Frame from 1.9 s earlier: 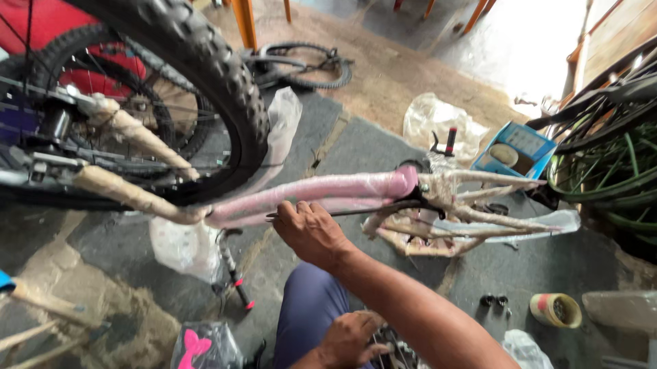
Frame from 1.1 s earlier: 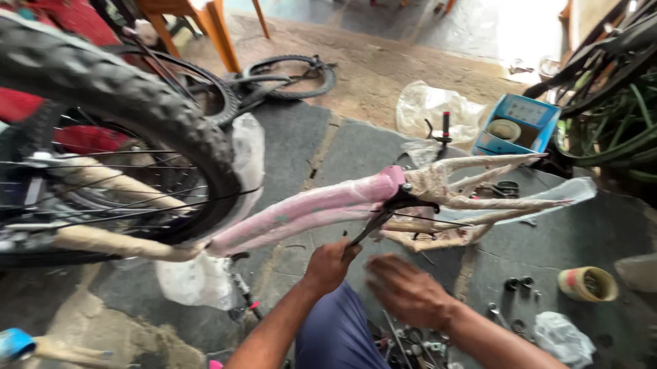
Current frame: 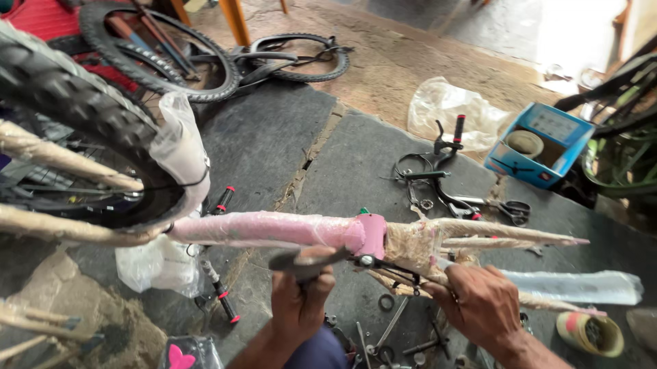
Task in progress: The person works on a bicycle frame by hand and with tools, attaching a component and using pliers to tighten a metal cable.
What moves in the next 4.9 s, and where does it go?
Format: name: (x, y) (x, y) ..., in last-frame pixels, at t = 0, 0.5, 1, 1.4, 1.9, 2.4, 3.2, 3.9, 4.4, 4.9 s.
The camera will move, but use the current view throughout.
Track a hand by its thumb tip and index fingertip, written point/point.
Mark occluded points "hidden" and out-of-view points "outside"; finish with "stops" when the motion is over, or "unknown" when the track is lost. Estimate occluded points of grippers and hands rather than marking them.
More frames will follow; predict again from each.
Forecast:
large black double-ended spanner: (306, 277) (282, 339) outside (534, 303) (554, 315) (488, 274) (361, 201) (513, 308) (450, 263) (459, 276)
pink bicycle frame with front wheel: (293, 230) (294, 251) (293, 281) (275, 284) (261, 260) (240, 275) (201, 278) (254, 260) (274, 251) (277, 244)
left hand: (326, 272)/(325, 254) (293, 343)/(312, 338) outside (431, 281)/(343, 239) (369, 264)/(328, 220) (387, 286)/(336, 226) (386, 284)/(319, 228) (376, 256)/(336, 214) (346, 240)/(340, 211) (340, 233)/(346, 200)
right hand: (426, 285)/(458, 289) (441, 298)/(470, 285) outside/(449, 356) (523, 318)/(534, 311) (530, 323)/(539, 306) (475, 284)/(498, 284) (395, 247)/(422, 231) (514, 319)/(510, 326) (429, 268)/(440, 265) (434, 274)/(445, 278)

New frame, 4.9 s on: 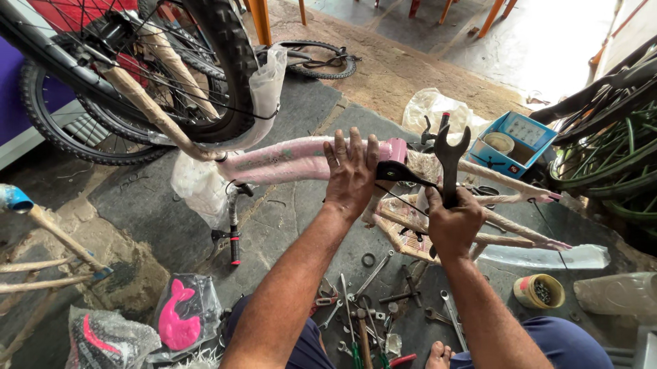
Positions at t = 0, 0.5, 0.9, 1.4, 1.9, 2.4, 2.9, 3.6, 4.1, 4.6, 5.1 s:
large black double-ended spanner: (450, 190) (427, 218) (430, 214) (422, 216) (398, 258) (492, 189) (488, 172) (408, 205) (449, 215) (471, 128) (386, 232)
pink bicycle frame with front wheel: (316, 159) (311, 159) (310, 162) (302, 156) (300, 161) (302, 159) (292, 161) (292, 156) (293, 156) (298, 157) (307, 161)
left hand: (360, 165)/(368, 135) (366, 160)/(372, 131) (368, 165)/(368, 138) (359, 156)/(359, 133) (382, 155)/(378, 147) (395, 166)/(384, 139) (381, 176)/(382, 143) (367, 190)/(379, 138) (366, 183)/(378, 137) (366, 186)/(377, 140) (343, 161)/(366, 140)
right hand: (431, 188)/(439, 193) (417, 213)/(413, 208) (439, 196)/(420, 198) (418, 197)/(409, 202) (395, 262)/(394, 263) (458, 187)/(467, 193) (452, 183)/(486, 190) (407, 206)/(401, 215) (432, 207)/(448, 219) (453, 143)/(467, 151) (385, 229)/(379, 239)

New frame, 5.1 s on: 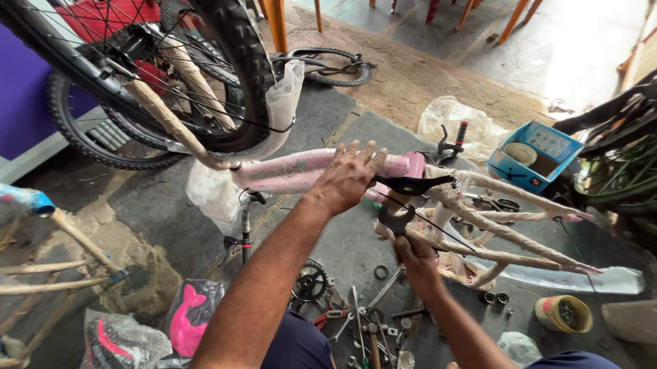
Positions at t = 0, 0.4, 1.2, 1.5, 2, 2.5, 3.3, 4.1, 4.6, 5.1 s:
large black double-ended spanner: (402, 241) (382, 213) (397, 210) (443, 227) (496, 183) (430, 249) (354, 203) (362, 203) (381, 220) (364, 267)
left hand: (360, 168)/(383, 146) (357, 170)/(380, 146) (359, 167)/(381, 144) (358, 166)/(381, 145) (374, 175)/(381, 142) (370, 168)/(384, 145) (369, 171)/(375, 145) (371, 169)/(376, 143) (361, 167)/(372, 146) (356, 253)/(361, 246)
right hand: (402, 238)/(395, 247) (381, 212)/(372, 214) (393, 210)/(387, 210) (428, 224)/(437, 230) (475, 186)/(488, 189) (420, 253)/(416, 248) (360, 205)/(344, 204) (364, 205)/(349, 212) (377, 215)/(370, 226) (356, 276)/(358, 260)

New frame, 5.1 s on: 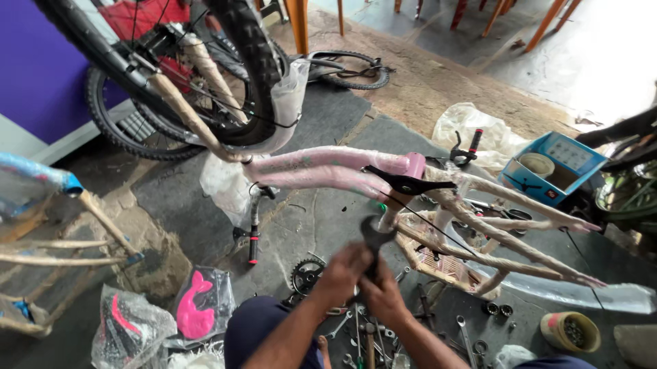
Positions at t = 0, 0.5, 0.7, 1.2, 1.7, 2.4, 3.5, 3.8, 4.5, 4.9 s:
large black double-ended spanner: (371, 261) (367, 175) (413, 118) (460, 127) (442, 126) (390, 131) (359, 211) (391, 261) (509, 245) (483, 214)
pink bicycle frame with front wheel: (334, 168) (352, 161) (348, 148) (356, 149) (363, 168) (356, 162) (356, 162) (356, 162) (367, 152) (348, 151)
left hand: (363, 246)/(369, 240) (380, 174)/(361, 176) (417, 153)/(400, 146) (461, 161)/(442, 157) (435, 120)/(413, 128) (399, 118)/(370, 117) (360, 240)/(353, 238) (398, 271)/(384, 277) (402, 159)/(391, 157) (416, 140)/(395, 158)
right hand: (362, 270)/(366, 255) (448, 211)/(473, 190) (432, 205)/(470, 188) (434, 190)/(474, 191) (434, 188)/(476, 191) (495, 163)/(479, 156) (446, 113)/(426, 144) (527, 181)/(494, 174) (479, 251)/(478, 243) (458, 207)/(466, 206)

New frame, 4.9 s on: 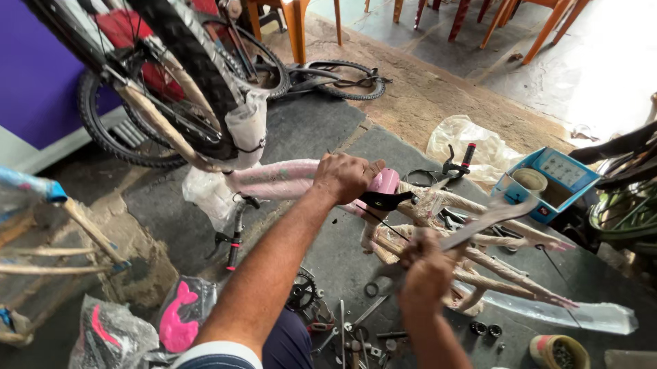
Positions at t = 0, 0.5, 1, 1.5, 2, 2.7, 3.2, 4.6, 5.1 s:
large black double-ended spanner: (447, 244) (407, 223) (444, 236) (392, 213) (424, 242) (377, 235) (379, 231) (393, 243) (403, 255)
pink bicycle frame with front wheel: (311, 177) (309, 180) (305, 178) (302, 181) (299, 184) (297, 182) (307, 176) (328, 163) (305, 176)
left hand: (381, 166)/(364, 183) (371, 164)/(364, 179) (370, 168)/(368, 148) (361, 171)/(361, 140) (361, 174)/(359, 147) (374, 222)/(367, 172) (378, 222)/(368, 170) (389, 212)/(374, 166) (374, 213)/(358, 161)
right hand: (420, 236)/(431, 235) (382, 226)/(390, 220) (412, 230)/(450, 208) (373, 231)/(413, 196) (406, 245)/(410, 221) (377, 237)/(363, 245) (377, 234)/(367, 240) (398, 239)/(386, 258) (416, 266)/(413, 282)

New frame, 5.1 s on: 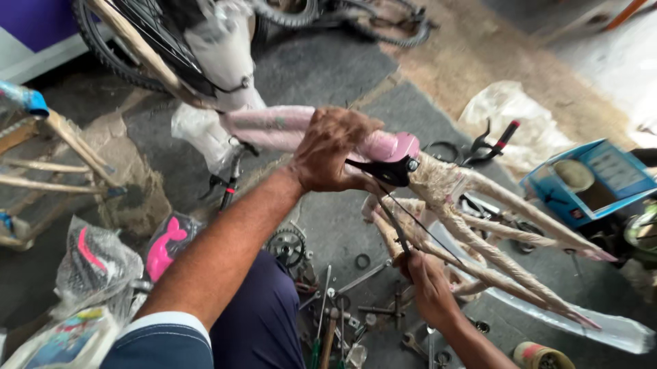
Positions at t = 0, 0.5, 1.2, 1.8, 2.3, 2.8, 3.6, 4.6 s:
large black double-ended spanner: (402, 241) (414, 236) (417, 228) (417, 230) (422, 233) (456, 245) (517, 265) (326, 194)
pink bicycle frame with front wheel: (308, 131) (307, 139) (305, 135) (307, 134) (309, 141) (328, 141) (315, 144) (323, 140)
left hand: (380, 191)/(377, 126) (375, 208)/(382, 139) (376, 204)/(379, 139) (375, 202)/(377, 134) (380, 209)/(378, 138) (155, 12)/outside (141, 8)/outside (337, 201)/(333, 212)
right hand: (413, 256)/(406, 270) (417, 247)/(418, 251) (415, 236)/(414, 244) (412, 237)/(417, 243) (414, 245)/(417, 253) (517, 264)/(520, 265) (499, 262)/(500, 277) (364, 258)/(364, 247)

